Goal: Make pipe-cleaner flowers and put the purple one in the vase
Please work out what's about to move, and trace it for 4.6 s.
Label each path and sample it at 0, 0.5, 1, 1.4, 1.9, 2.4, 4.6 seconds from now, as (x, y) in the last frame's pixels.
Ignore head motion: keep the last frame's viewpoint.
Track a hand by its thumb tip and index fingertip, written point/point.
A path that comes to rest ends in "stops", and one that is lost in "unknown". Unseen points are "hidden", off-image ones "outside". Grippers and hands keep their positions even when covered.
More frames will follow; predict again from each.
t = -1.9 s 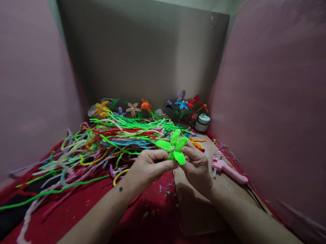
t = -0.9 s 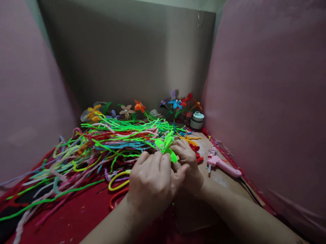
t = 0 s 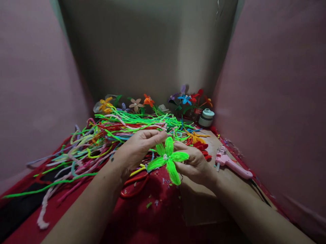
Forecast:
green pipe-cleaner flower: (166, 158) (173, 145) (177, 139) (178, 139) (180, 139) (180, 140) (181, 133)
left hand: (168, 137)/(168, 145) (156, 128)/(155, 138) (178, 153)/(172, 161) (172, 149)/(166, 157) (186, 150)/(189, 163) (189, 153)/(181, 162) (185, 140)/(179, 145)
right hand: (171, 162)/(173, 174) (175, 152)/(179, 163) (179, 146)/(180, 157) (178, 145)/(177, 153) (183, 147)/(184, 153) (184, 145)/(182, 151) (183, 140)/(184, 141)

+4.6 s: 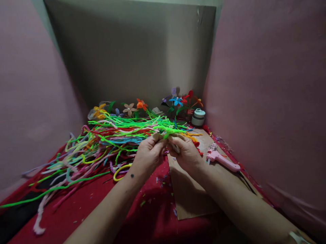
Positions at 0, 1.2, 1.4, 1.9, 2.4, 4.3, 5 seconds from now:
green pipe-cleaner flower: (168, 133) (166, 139) (166, 139) (168, 136) (167, 137) (169, 135) (165, 140)
left hand: (171, 140)/(166, 145) (167, 147)/(163, 155) (163, 147)/(161, 152) (159, 148)/(156, 156) (171, 152)/(171, 157) unknown
right hand: (170, 140)/(172, 140) (170, 145)/(164, 145) (168, 146)/(164, 144) (172, 143)/(170, 145) (173, 142)/(170, 145) (168, 140)/(169, 142) (164, 149)/(166, 152)

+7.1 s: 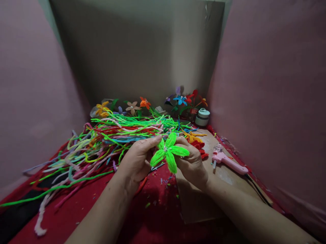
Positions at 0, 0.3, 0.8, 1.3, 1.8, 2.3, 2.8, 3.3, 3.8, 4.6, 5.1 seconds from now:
green pipe-cleaner flower: (166, 150) (165, 150) (177, 135) (175, 137) (173, 136) (174, 134) (176, 137) (177, 139) (175, 139) (176, 140) (179, 132)
left hand: (163, 137)/(163, 144) (163, 138)/(162, 144) (178, 149)/(174, 142) (171, 150)/(173, 154) (170, 147)/(173, 151) (172, 142)/(173, 149) (177, 147)/(176, 146) (159, 135)/(162, 142) (171, 148)/(171, 160) (160, 135)/(167, 148) (170, 142)/(168, 138)
right hand: (169, 155)/(166, 159) (168, 156)/(165, 159) (176, 139)/(176, 136) (173, 141)/(176, 143) (173, 141)/(174, 144) (174, 139)/(171, 141) (173, 142)/(173, 144) (175, 143)/(177, 136) (172, 146)/(177, 137) (176, 144)/(176, 142) (178, 135)/(177, 136)

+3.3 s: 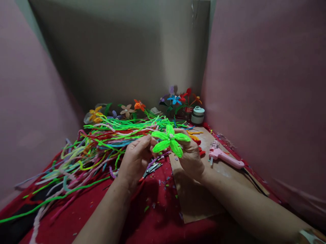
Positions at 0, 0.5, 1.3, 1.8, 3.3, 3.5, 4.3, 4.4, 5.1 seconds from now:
green pipe-cleaner flower: (171, 139) (169, 140) (170, 140) (172, 132) (166, 136) (166, 136) (164, 144) (164, 144) (171, 131)
left hand: (152, 137)/(156, 143) (165, 149)/(165, 161) (153, 137)/(161, 149) (164, 143)/(162, 139) (168, 143)/(166, 153) (165, 144)/(167, 152) unknown
right hand: (168, 144)/(171, 137) (166, 147)/(171, 137) (170, 144)/(169, 142) (172, 135)/(171, 136) (167, 141)/(162, 144) (166, 142)/(161, 143) (165, 148)/(160, 145) (165, 149)/(160, 145) (171, 137)/(169, 135)

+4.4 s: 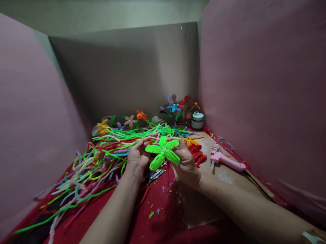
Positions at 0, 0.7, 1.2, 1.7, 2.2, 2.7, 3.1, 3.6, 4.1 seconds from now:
green pipe-cleaner flower: (164, 150) (171, 138) (169, 143) (167, 142) (166, 143) (164, 142) (166, 143) (165, 144) (161, 152)
left hand: (148, 138)/(147, 142) (169, 153)/(167, 147) (166, 156)/(170, 156) (165, 154)/(168, 156) (167, 153)/(170, 157) (163, 152)/(165, 157) (169, 153)/(169, 155) (164, 152)/(166, 158) (161, 163)/(162, 166)
right hand: (166, 155)/(161, 152) (171, 143)/(169, 141) (167, 150)/(166, 150) (166, 150)/(165, 148) (166, 150)/(164, 150) (166, 150)/(163, 148) (167, 149)/(166, 151) (165, 150)/(163, 151) (162, 159)/(160, 168)

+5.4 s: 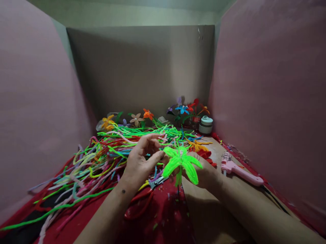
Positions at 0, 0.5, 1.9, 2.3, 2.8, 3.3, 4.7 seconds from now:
green pipe-cleaner flower: hidden (176, 166) (179, 147) (179, 147) (179, 147) (180, 145) (174, 146)
left hand: (163, 152)/(161, 140) (166, 157)/(173, 154) (165, 150)/(166, 164) (179, 161)/(170, 174) (179, 160)/(174, 168) (181, 162)/(178, 157) (177, 157)/(173, 165)

